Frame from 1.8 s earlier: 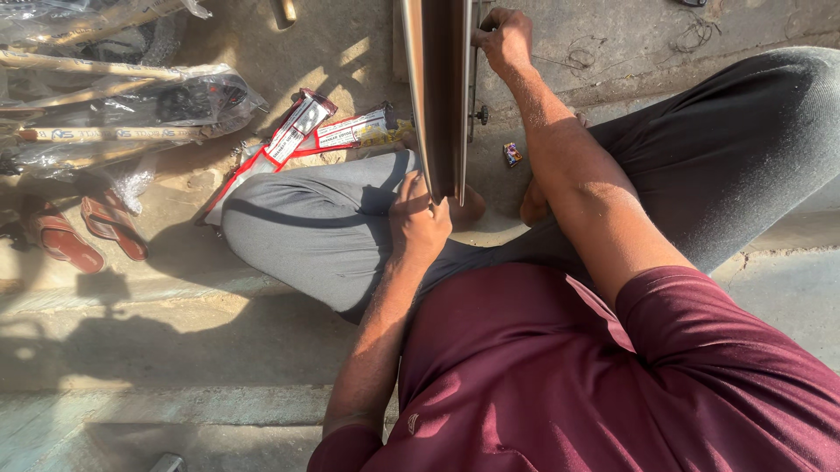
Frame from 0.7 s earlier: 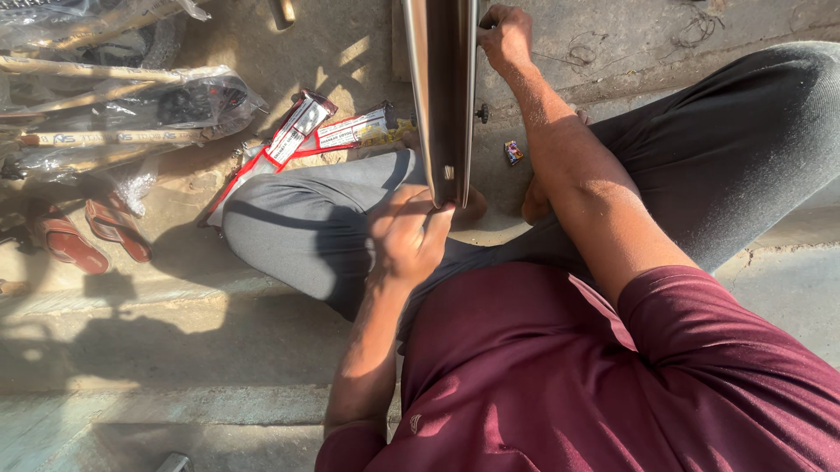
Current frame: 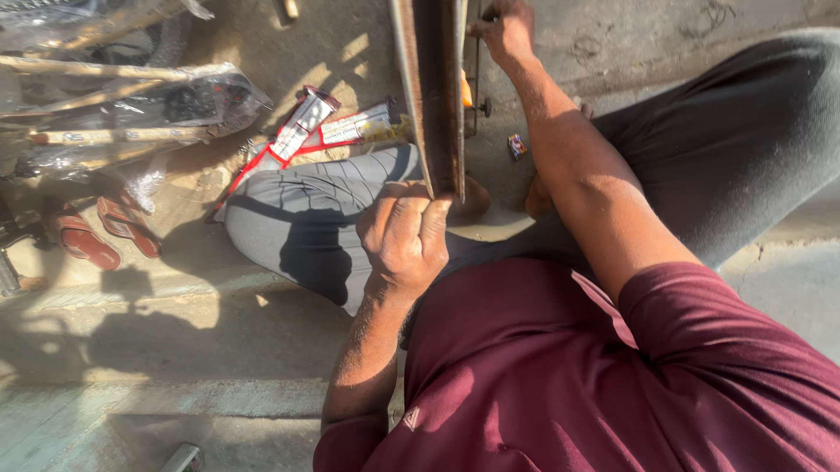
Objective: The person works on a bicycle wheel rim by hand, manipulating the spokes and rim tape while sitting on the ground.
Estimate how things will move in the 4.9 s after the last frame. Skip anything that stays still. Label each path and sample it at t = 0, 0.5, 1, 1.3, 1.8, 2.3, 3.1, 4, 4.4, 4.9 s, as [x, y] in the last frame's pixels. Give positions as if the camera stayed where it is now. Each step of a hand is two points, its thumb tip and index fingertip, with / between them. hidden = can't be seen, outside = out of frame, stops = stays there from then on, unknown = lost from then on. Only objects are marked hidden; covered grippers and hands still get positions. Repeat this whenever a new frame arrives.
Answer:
spoked bicycle wheel rim: [434, 85] [405, 84] [388, 83] [381, 82] [371, 76] [401, 55] outside [407, 103] [405, 89] [411, 83]
small metal ring spoke wrench: hidden hidden [495, 43] [485, 101] [506, 71] [710, 150] outside [548, 65] [563, 50] [468, 112]
left hand: [447, 190]/[436, 188] [381, 77]/[385, 73] [419, 79]/[425, 62] [427, 76]/[437, 56] [422, 82]/[429, 63] [444, 85]/[458, 80] [456, 125]/[465, 122] [414, 112]/[413, 80] [407, 92]/[414, 71] [383, 19]/[403, 10]
right hand: [467, 23]/[483, 17] [494, 36]/[489, 29] [513, 50]/[492, 50] [511, 110]/[485, 101] [535, 92]/[507, 72] [729, 158]/[726, 147] outside [531, 75]/[529, 65] [545, 55]/[545, 42] [485, 124]/[474, 111]

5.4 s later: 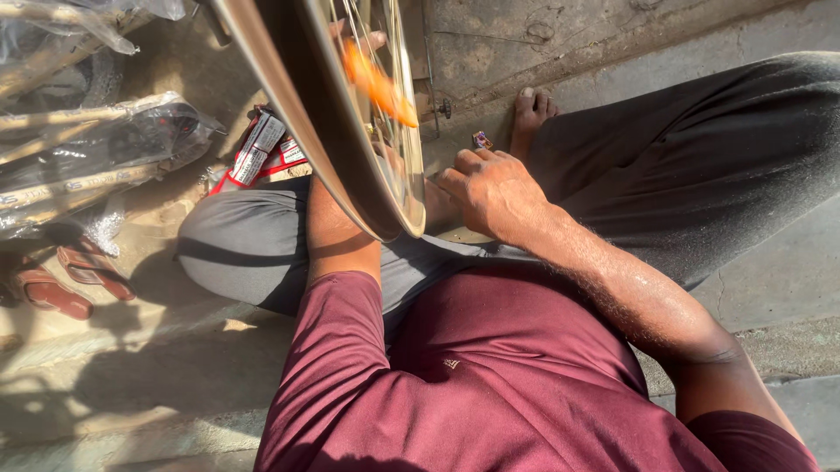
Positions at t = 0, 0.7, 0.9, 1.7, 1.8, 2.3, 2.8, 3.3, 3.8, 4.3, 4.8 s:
small metal ring spoke wrench: [431, 145] [434, 175] [435, 172] [436, 165] [437, 164] [437, 163] [437, 163] [437, 161] [429, 175] [431, 174] [434, 155]
right hand: [462, 197]/[444, 179] [434, 225]/[436, 184] [432, 224]/[437, 185] [448, 207]/[431, 173] [449, 207]/[431, 174] [441, 213]/[431, 174] [437, 219]/[429, 172] [438, 214]/[433, 179] [428, 221]/[427, 191] [428, 212]/[429, 186] [433, 191]/[425, 174]

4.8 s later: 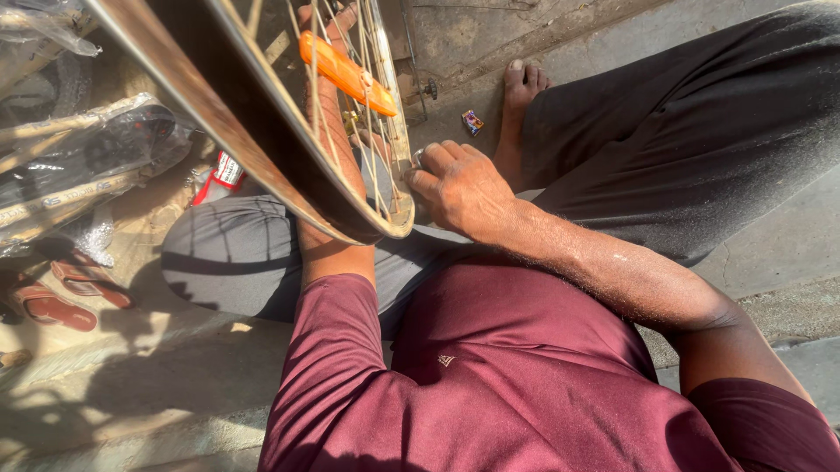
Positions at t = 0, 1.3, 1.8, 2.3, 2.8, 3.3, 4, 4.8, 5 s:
spoked bicycle wheel rim: hidden hidden hidden hidden hidden hidden [302, 92] [322, 99] [352, 133]
small metal ring spoke wrench: [417, 159] [414, 161] [421, 131] [413, 128] [426, 167] [408, 159] [383, 148] [381, 141] hidden
right hand: [420, 197]/[410, 180] [420, 193]/[413, 174] [422, 174]/[418, 151] [417, 166]/[408, 139] [433, 204]/[428, 182] [419, 189]/[411, 174] [393, 148]/[377, 138] [408, 191]/[380, 172] [426, 189]/[325, 131]

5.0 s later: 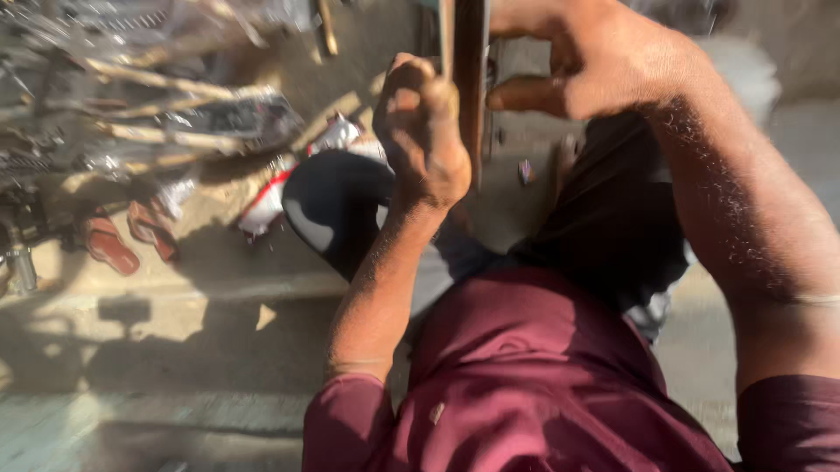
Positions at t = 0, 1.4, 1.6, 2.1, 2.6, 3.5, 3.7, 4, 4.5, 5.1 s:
spoked bicycle wheel rim: [465, 79] [446, 59] [447, 61] [452, 52] [459, 43] [447, 29] [449, 55] [445, 75] [428, 83] [425, 81]
small metal ring spoke wrench: hidden [480, 35] [482, 37] [482, 57] [484, 153] [478, 183] [544, 31] [568, 29] [472, 92] [464, 84]
left hand: [423, 95]/[438, 102] [434, 6]/outside [438, 6]/outside [447, 47]/[447, 60] [452, 165]/[452, 137] [442, 179]/[444, 173] [447, 182]/[448, 178] [448, 186]/[449, 172] [408, 106]/[417, 98] [401, 96]/[397, 92]
right hand: [497, 113]/[460, 57] [464, 70]/[451, 35] [464, 64]/[461, 33] [511, 88]/[487, 80] [478, 188]/[470, 160] [503, 144]/[481, 187] [606, 18]/[559, 45] outside [464, 84]/[461, 100] [450, 87]/[459, 94]

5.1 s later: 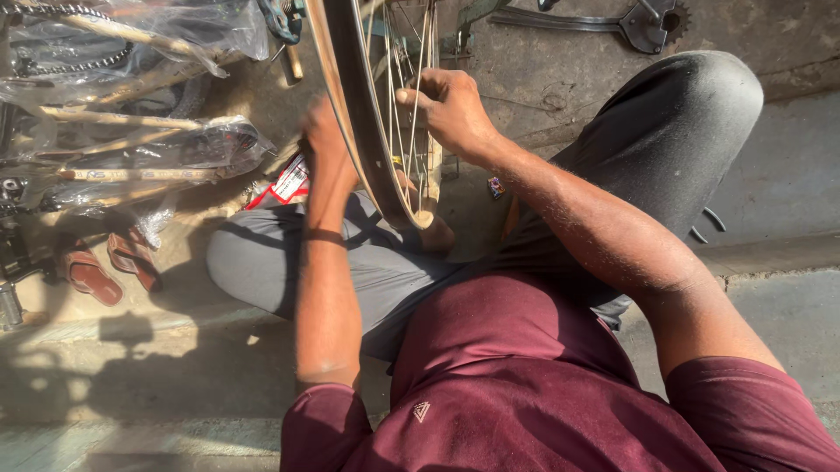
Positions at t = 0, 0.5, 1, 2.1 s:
spoked bicycle wheel rim: [378, 92] [378, 94] [377, 94] [360, 95]
small metal ring spoke wrench: [412, 92] [412, 89] [432, 158] [416, 162]
left hand: [356, 106]/[353, 103] [354, 128]/[387, 111] [419, 145]/[404, 131] [382, 61]/[383, 70]
right hand: [399, 96]/[409, 101] [422, 90]/[414, 79] [421, 180]/[418, 147] [410, 151]/[413, 162]

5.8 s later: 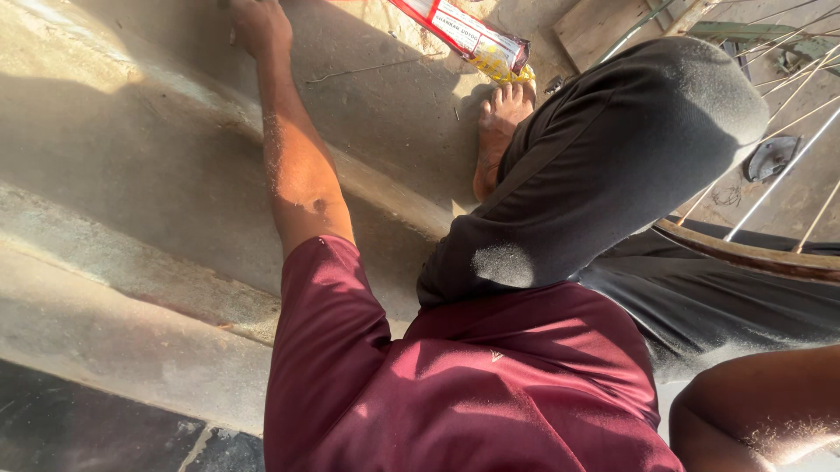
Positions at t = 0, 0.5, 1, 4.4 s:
spoked bicycle wheel rim: [781, 177] [781, 177] [781, 177] outside
left hand: outside outside [451, 82]/[421, 55] outside

